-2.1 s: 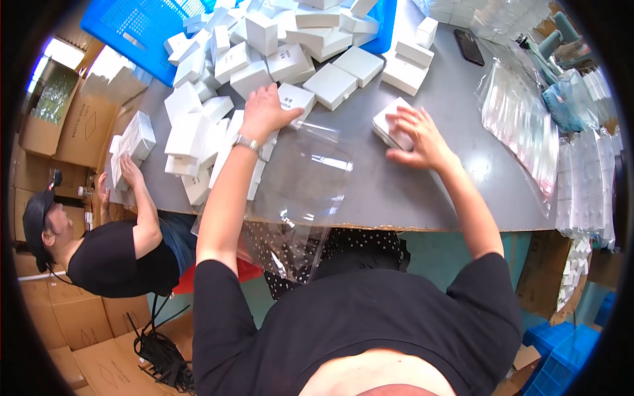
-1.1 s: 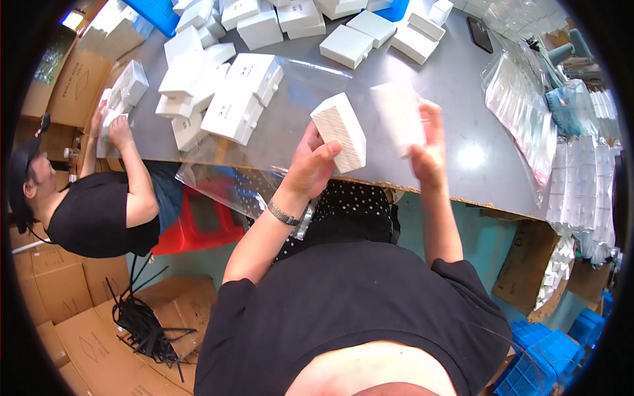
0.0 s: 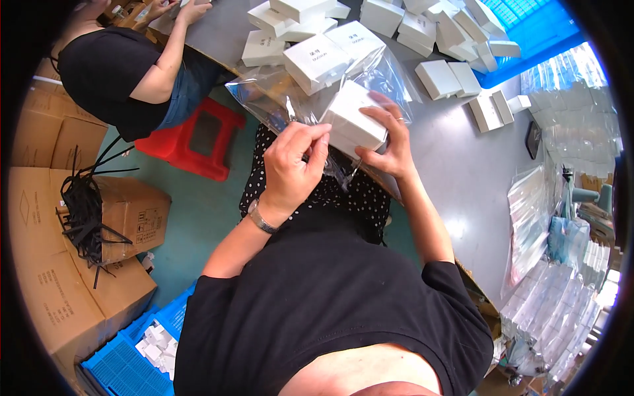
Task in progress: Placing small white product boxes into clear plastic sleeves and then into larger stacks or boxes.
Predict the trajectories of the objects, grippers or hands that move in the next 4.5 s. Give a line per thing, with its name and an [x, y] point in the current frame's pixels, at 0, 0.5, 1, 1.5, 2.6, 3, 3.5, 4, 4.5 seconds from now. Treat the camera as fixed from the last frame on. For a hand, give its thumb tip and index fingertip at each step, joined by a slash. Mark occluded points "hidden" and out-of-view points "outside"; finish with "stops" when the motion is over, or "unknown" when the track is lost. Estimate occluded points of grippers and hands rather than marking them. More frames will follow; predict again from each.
white product box: [357, 114] [297, 98] [324, 83] [307, 75] [287, 65] stops
white product box: [344, 137] [289, 121] [312, 104] [292, 98] hidden hidden hidden hidden hidden
white product box: [437, 78] [437, 78] [437, 78] [437, 78] [440, 82] [439, 156] [460, 201] [464, 209] [443, 166]
white product box: [464, 78] [464, 78] [464, 78] [464, 78] [464, 78] [464, 78] [480, 103] [431, 169] [420, 171]
clear plastic sleeve: [322, 99] [327, 90] [357, 90] [353, 76] [359, 90] stops
left hand: [325, 136]/[327, 128] [312, 149]/[303, 138] [334, 159]/[321, 163] [319, 153]/[309, 159] [287, 42]/[281, 51] [440, 94]/[442, 65] [481, 85]/[480, 106] [404, 169]/[447, 162] [335, 124]/[362, 93]
right hand: [360, 156]/[359, 113] [308, 137]/[304, 98] [324, 124]/[337, 83] [319, 122]/[318, 117] [433, 84]/[437, 73] [427, 180]/[441, 144] [478, 199]/[471, 202] [450, 234]/[471, 210] [428, 191]/[452, 165]

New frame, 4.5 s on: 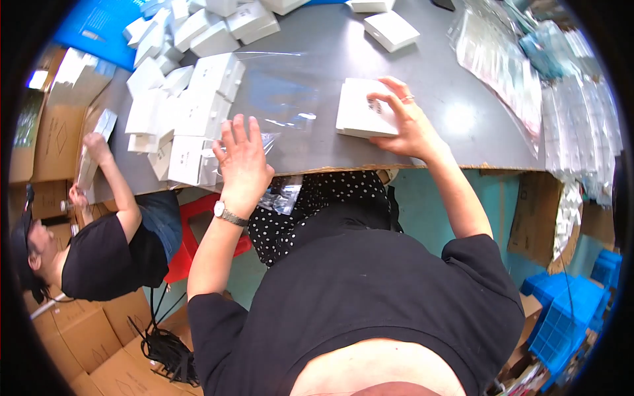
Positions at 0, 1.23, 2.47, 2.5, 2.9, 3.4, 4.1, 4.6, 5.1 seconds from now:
white product box: [369, 105] [237, 72] stops
white product box: [391, 31] [391, 31] [400, 99] [401, 103] [354, 121] [245, 109] [226, 112] stops
white product box: [371, 5] [371, 5] [377, 108] [377, 115] [335, 145] [241, 135] hidden hidden hidden
white product box: [147, 113] [147, 113] [147, 113] [147, 113] [147, 113] [147, 113] [146, 114] [375, 95] [340, 87]
white product box: [144, 142] [144, 142] [144, 142] [144, 142] [144, 142] [144, 142] [148, 132] [202, 164] [307, 105]
clear plastic sleeve: [248, 124] [248, 124] [248, 124] [248, 124] [233, 128] [224, 124] [234, 125] stops
left hand: [260, 160]/[252, 120] [261, 159]/[256, 143] [366, 71]/[377, 115] [364, 82]/[372, 124] [261, 161]/[256, 137] [266, 164]/[260, 152] [165, 138]/[124, 133] [198, 184]/[201, 131] [317, 134]/[310, 103]
right hand: [377, 137]/[374, 97] [348, 46]/[353, 27] [405, 132]/[399, 99] [406, 135]/[401, 102] [369, 154]/[356, 116] [271, 132]/[266, 103] [171, 113]/[136, 111] [378, 83]/[391, 74] [337, 130]/[357, 67]

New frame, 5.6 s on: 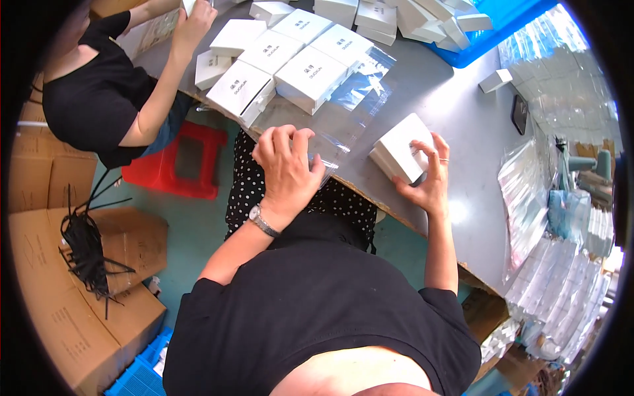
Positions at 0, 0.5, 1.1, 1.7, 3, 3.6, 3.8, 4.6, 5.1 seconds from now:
white product box: [239, 87] [239, 87] [239, 87] [239, 87] [239, 87] [225, 63] stops
white product box: [343, 46] [343, 46] [343, 46] [343, 46] [343, 46] [325, 40] [327, 39] [344, 44] [344, 44]
white product box: [311, 75] [311, 75] [311, 75] [311, 75] [311, 75] [290, 66] [292, 65] [306, 73] [306, 73]
white product box: [409, 146] [334, 123] [313, 132] [270, 107] [263, 107] [249, 102] [251, 99] [252, 85] [252, 85]
white product box: [388, 162] [331, 153] [303, 160] hidden hidden hidden hidden hidden hidden
left hand: [315, 156]/[311, 135] [304, 155]/[302, 156] [308, 173]/[300, 182] [290, 176]/[283, 187] [260, 101]/[224, 53] [247, 64]/[231, 53] [247, 66]/[229, 51] [335, 76]/[316, 38] [328, 92]/[330, 54]
right hand: [398, 180]/[415, 143] [349, 160]/[332, 117] [317, 167]/[316, 125] [285, 158]/[282, 152] [325, 151]/[325, 145] [264, 138]/[276, 135] [268, 132]/[277, 127] [333, 140]/[335, 135] [414, 294]/[407, 286]

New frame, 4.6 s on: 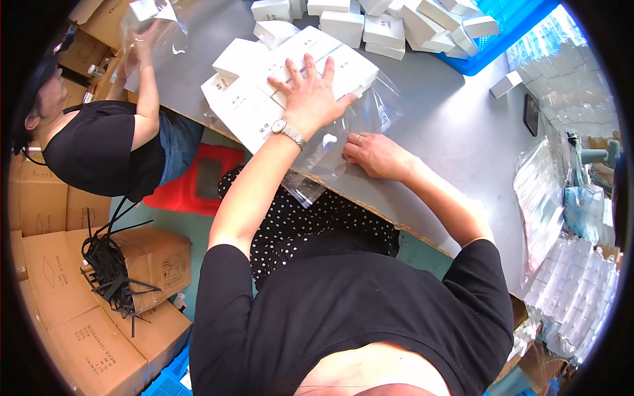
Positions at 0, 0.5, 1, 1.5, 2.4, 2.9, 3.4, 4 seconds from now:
clear plastic sleeve: [307, 104] [307, 114] [328, 111] [344, 121] [323, 194] [430, 159] [558, 193] [551, 139]
left hand: [350, 96]/[327, 57] [344, 113]/[342, 74] [266, 190]/[272, 166] [215, 80]/[220, 85] [224, 216]/[244, 206] [317, 144]/[320, 120] [409, 201]/[421, 182] [410, 194]/[420, 184]
right hand: [353, 162]/[354, 156] [435, 306]/[429, 298] [411, 172]/[411, 169] [475, 101]/[468, 99] [412, 234]/[413, 249] [497, 260]/[507, 223] [556, 258]/[555, 244] [558, 170]/[557, 187]

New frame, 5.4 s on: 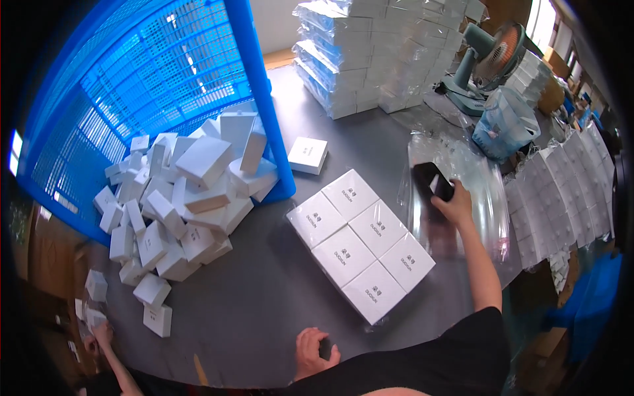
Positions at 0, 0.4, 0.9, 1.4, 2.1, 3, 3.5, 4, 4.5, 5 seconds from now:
clear plastic sleeve: [361, 246] [369, 239] [384, 249] [475, 90] outside hidden hidden hidden hidden hidden
clear plastic sleeve: hidden hidden hidden hidden hidden [465, 209] [459, 213] [445, 222] [234, 336] [236, 348]
black smartphone: [434, 182] [451, 213] stops
left hand: [334, 347]/[325, 335] [351, 332]/[331, 310] [345, 290]/[336, 256] [342, 279]/[338, 262] [343, 286]/[337, 270] [339, 279]/[337, 267] [337, 276]/[337, 269] [299, 306]/[309, 298] [235, 372]/[220, 361] [238, 359]/[207, 347]
right hand: [433, 200]/[452, 180] [419, 251]/[418, 237] [433, 282]/[428, 250] [542, 168]/[528, 151] outside [440, 243]/[444, 236] [435, 235]/[436, 233] [432, 223]/[429, 223] [187, 193]/[176, 145] [319, 275]/[304, 241]

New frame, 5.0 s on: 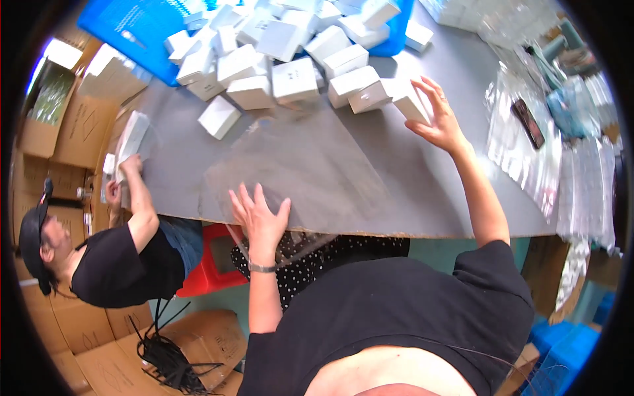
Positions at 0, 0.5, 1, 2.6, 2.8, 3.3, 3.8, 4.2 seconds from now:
clear plastic sleeve: [297, 178] [299, 192] [299, 192] [254, 186] [256, 185] [266, 192] [258, 201] [266, 216]
white product box: [412, 102] [407, 188] [399, 125] [399, 125] [399, 125] [399, 125] [339, 180] [277, 172]
white product box: [371, 96] [386, 119] [380, 127] [390, 140] [390, 140] [365, 168] [335, 201] [272, 186]
left hand: [286, 204]/[255, 183] [386, 152]/[378, 118] [380, 153]/[358, 108] [292, 178]/[278, 168] [298, 195]/[291, 192] [267, 179]/[265, 181] [282, 192]/[284, 173] [301, 202]/[313, 176]
right hand: [408, 125]/[407, 84] [403, 215]/[403, 164] [452, 142]/[471, 127] [313, 189]/[296, 175] [323, 195]/[306, 190] [360, 169]/[351, 155] [361, 206]/[349, 166] [307, 203]/[284, 176]

